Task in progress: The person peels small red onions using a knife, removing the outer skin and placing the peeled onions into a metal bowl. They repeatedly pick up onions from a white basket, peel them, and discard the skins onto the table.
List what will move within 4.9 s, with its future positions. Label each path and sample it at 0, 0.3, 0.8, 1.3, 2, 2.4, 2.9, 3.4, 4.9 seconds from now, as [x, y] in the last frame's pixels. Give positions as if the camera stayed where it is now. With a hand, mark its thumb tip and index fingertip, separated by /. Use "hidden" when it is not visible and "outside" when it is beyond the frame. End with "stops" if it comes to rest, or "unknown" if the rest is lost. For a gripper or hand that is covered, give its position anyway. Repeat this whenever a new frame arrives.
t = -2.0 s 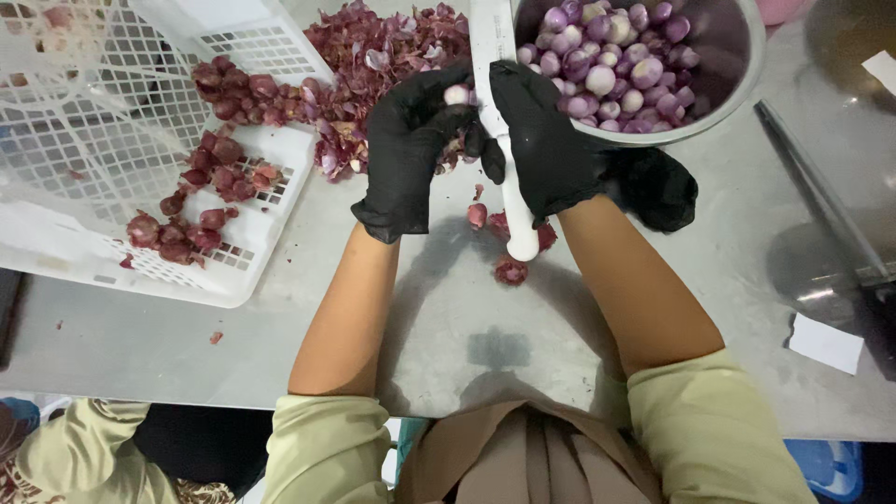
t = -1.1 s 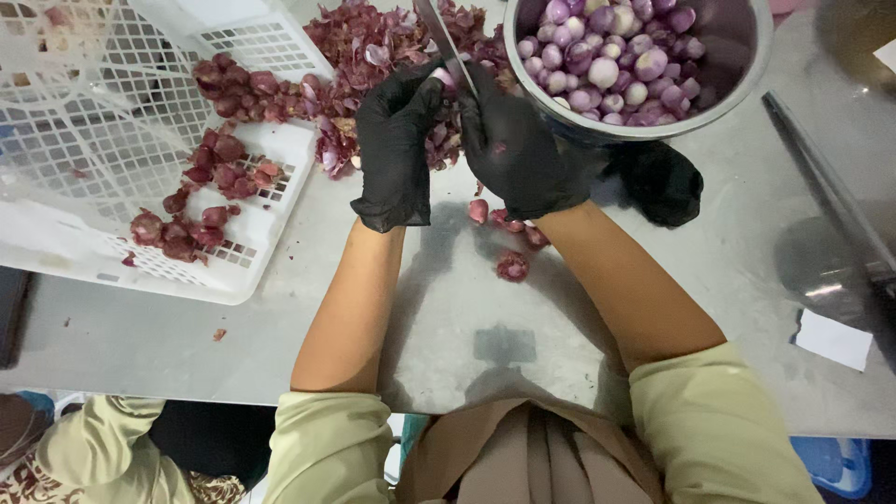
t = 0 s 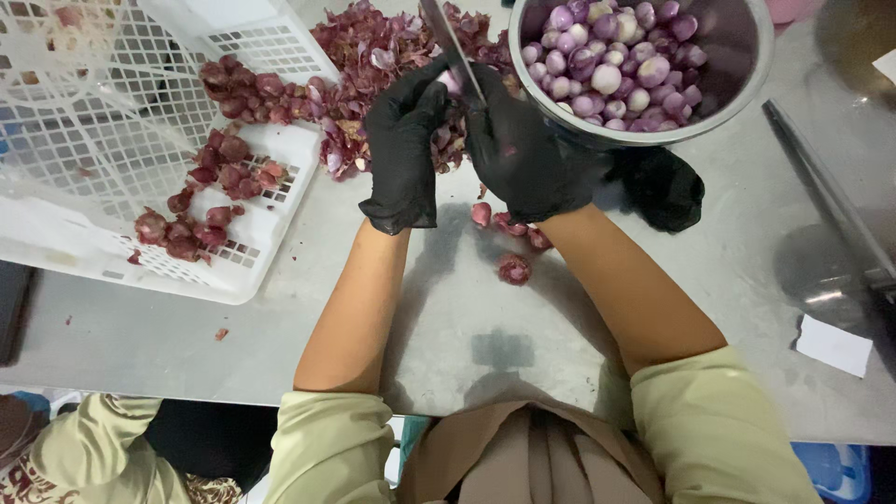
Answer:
white-handled kitchen knife: [469, 84] [470, 85] [478, 75] [488, 69] [458, 79] [460, 78] [479, 75] stops
left hand: [440, 90]/[447, 62] [448, 92]/[452, 67] [450, 94]/[445, 56] [451, 112]/[448, 69] [441, 98]/[433, 71] [441, 96]/[436, 69] [442, 98]/[444, 60] [443, 108]/[440, 67] [437, 97]/[431, 50]
right hand: [472, 105]/[461, 68] [467, 114]/[463, 69] [469, 107]/[473, 59] [479, 101]/[478, 61] [465, 115]/[465, 55] [465, 116]/[466, 60] [476, 110]/[480, 49] [476, 101]/[470, 59] [472, 100]/[466, 52]

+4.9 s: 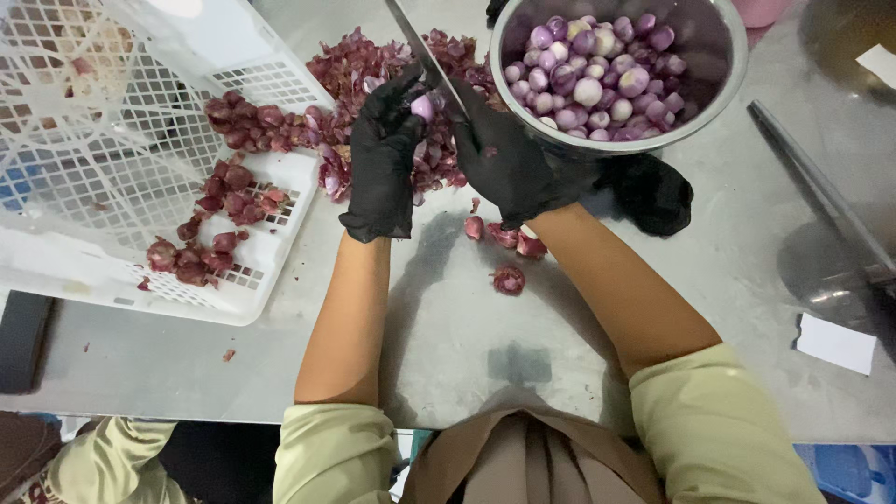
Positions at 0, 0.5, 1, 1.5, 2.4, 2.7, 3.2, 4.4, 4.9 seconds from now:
white-handled kitchen knife: [454, 98] [463, 102] [454, 104] [439, 114] [452, 126] [444, 137] [540, 94] [414, 114] [427, 106]
small red onion: [423, 108] [432, 112] [414, 106] [420, 110] [387, 118] [383, 120] [464, 55] hidden hidden
left hand: [423, 118]/[415, 76] [434, 124]/[425, 90] [413, 111]/[409, 87] [421, 117]/[416, 100] [377, 111]/[378, 110] [372, 114]/[372, 110] [436, 116]/[423, 86] [407, 105]/[403, 77] [405, 106]/[402, 85]
right hand: [454, 119]/[445, 76] [456, 118]/[454, 73] [450, 130]/[449, 78] [444, 141]/[438, 81] [447, 136]/[451, 140] [443, 133]/[444, 137] [545, 51]/[529, 55] [434, 143]/[431, 82] [438, 133]/[440, 70]

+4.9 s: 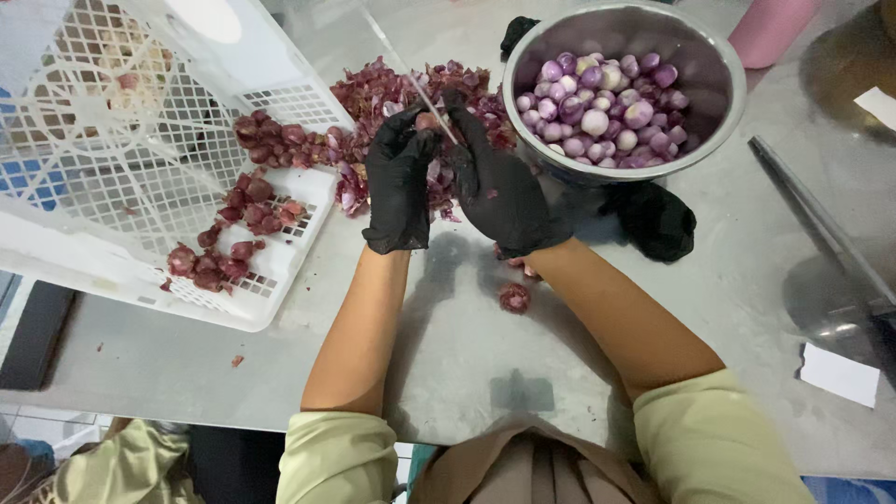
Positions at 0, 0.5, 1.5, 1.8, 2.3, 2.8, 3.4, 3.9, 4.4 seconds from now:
white-handled kitchen knife: [447, 129] [441, 138] [472, 109] [477, 107] [484, 131] [495, 105] [459, 119] [461, 120] [451, 123]
small red onion: [427, 123] [427, 122] [467, 148] [470, 141] [460, 146] [453, 142] [449, 132] [443, 126] [437, 123]
left hand: [425, 128]/[423, 108] [427, 130]/[426, 110] [469, 155]/[470, 137] [464, 147]/[471, 126] [467, 156]/[472, 131] [454, 144]/[454, 125] [445, 141]/[447, 119] [441, 132]/[439, 114] [434, 134]/[430, 112]
right hand: [456, 154]/[460, 97] [449, 163]/[453, 97] [476, 138]/[473, 141] [485, 125]/[466, 140] [492, 117]/[473, 128] [497, 113]/[483, 119] [469, 140]/[463, 111] [468, 144]/[461, 114] [460, 137]/[450, 117]

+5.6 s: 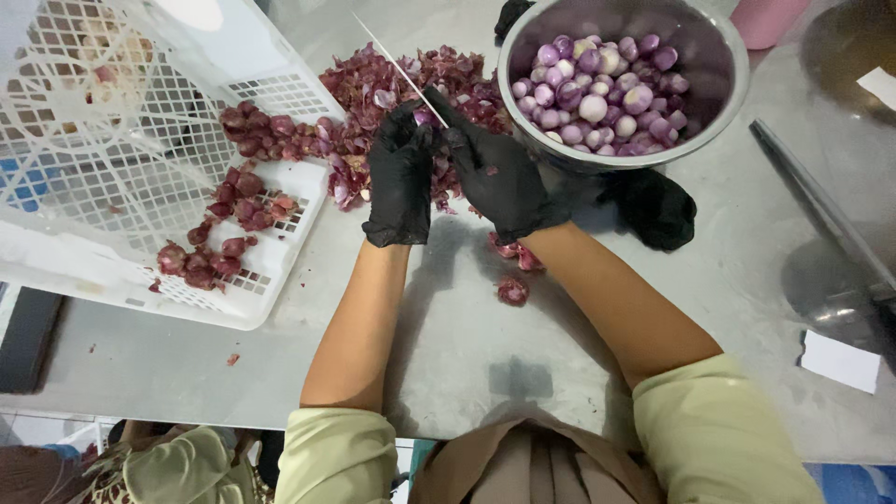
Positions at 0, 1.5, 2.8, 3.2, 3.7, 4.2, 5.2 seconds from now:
white-handled kitchen knife: [437, 115] [465, 107] [463, 102] [474, 115] [473, 119] [468, 130] [450, 127]
small red onion: hidden [428, 122] [429, 123] [443, 124] [440, 123] [446, 139] [434, 123]
left hand: [426, 127]/[423, 103] [424, 126]/[425, 103] [423, 129]/[423, 105] [435, 128]/[437, 115] [437, 132]/[441, 111] [441, 145]/[450, 120] [425, 130]/[427, 108]
right hand: [450, 135]/[433, 92] [470, 119]/[466, 104] [472, 122]/[468, 134] [452, 141]/[454, 130] [450, 134]/[456, 127] [452, 157]/[461, 161] [452, 154]/[453, 101]

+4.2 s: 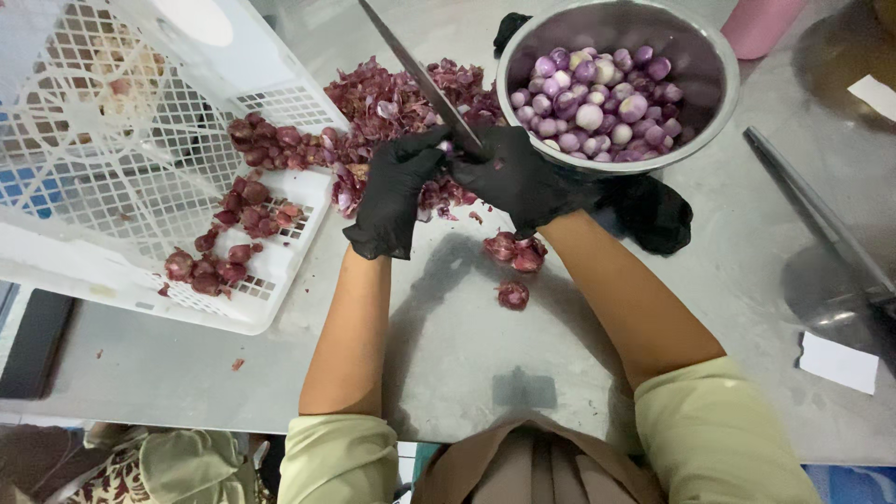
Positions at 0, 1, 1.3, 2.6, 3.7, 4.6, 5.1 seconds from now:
white-handled kitchen knife: [466, 137] [448, 135] [454, 125] [456, 144] [455, 127] [490, 120] [494, 124]
small red onion: [445, 147] [433, 132] [444, 135] [405, 102] [444, 131] [439, 141] [460, 156]
left hand: [441, 153]/[449, 129] [425, 139]/[427, 118] [436, 150]/[439, 127] [410, 110]/[414, 68] [435, 127]/[444, 115] [437, 139]/[447, 121] [451, 149]/[469, 125]
right hand: [451, 164]/[460, 167] [450, 161]/[451, 110] [455, 153]/[455, 123] [456, 156]/[458, 152] [456, 151]/[454, 115] [488, 106]/[477, 129] [492, 102]/[479, 116]

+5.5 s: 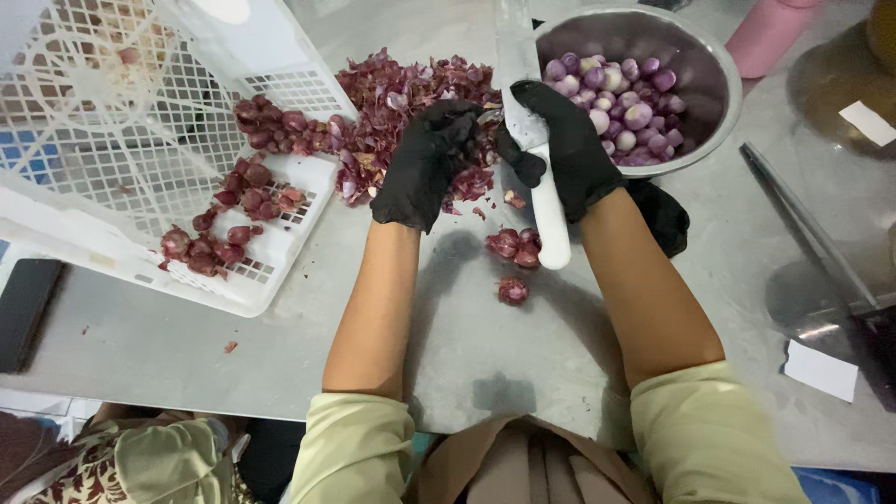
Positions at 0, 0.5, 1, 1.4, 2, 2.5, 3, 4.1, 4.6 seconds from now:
white-handled kitchen knife: [525, 115] [509, 101] [506, 109] [481, 116] [522, 90] [506, 100] [608, 65] [495, 113] [490, 128]
small red onion: [472, 133] [465, 109] [435, 129] [441, 118] [473, 112] [462, 122] [532, 82] hidden hidden
small red onion: hidden hidden hidden hidden hidden hidden hidden [459, 122] [393, 105]
left hand: [468, 123]/[475, 108] [460, 116]/[462, 89] [432, 103]/[446, 83] [438, 115]/[445, 81] [473, 112]/[488, 91] [457, 116]/[471, 103] [537, 89]/[549, 60] [454, 119]/[459, 103] [386, 107]/[390, 85]
right hand: [521, 99]/[505, 108] [492, 119]/[483, 125] [486, 141]/[487, 139] [469, 142]/[465, 123] [498, 107]/[502, 105] [496, 124]/[491, 126] [592, 68]/[573, 58] [492, 133]/[484, 97] [490, 151]/[485, 155]

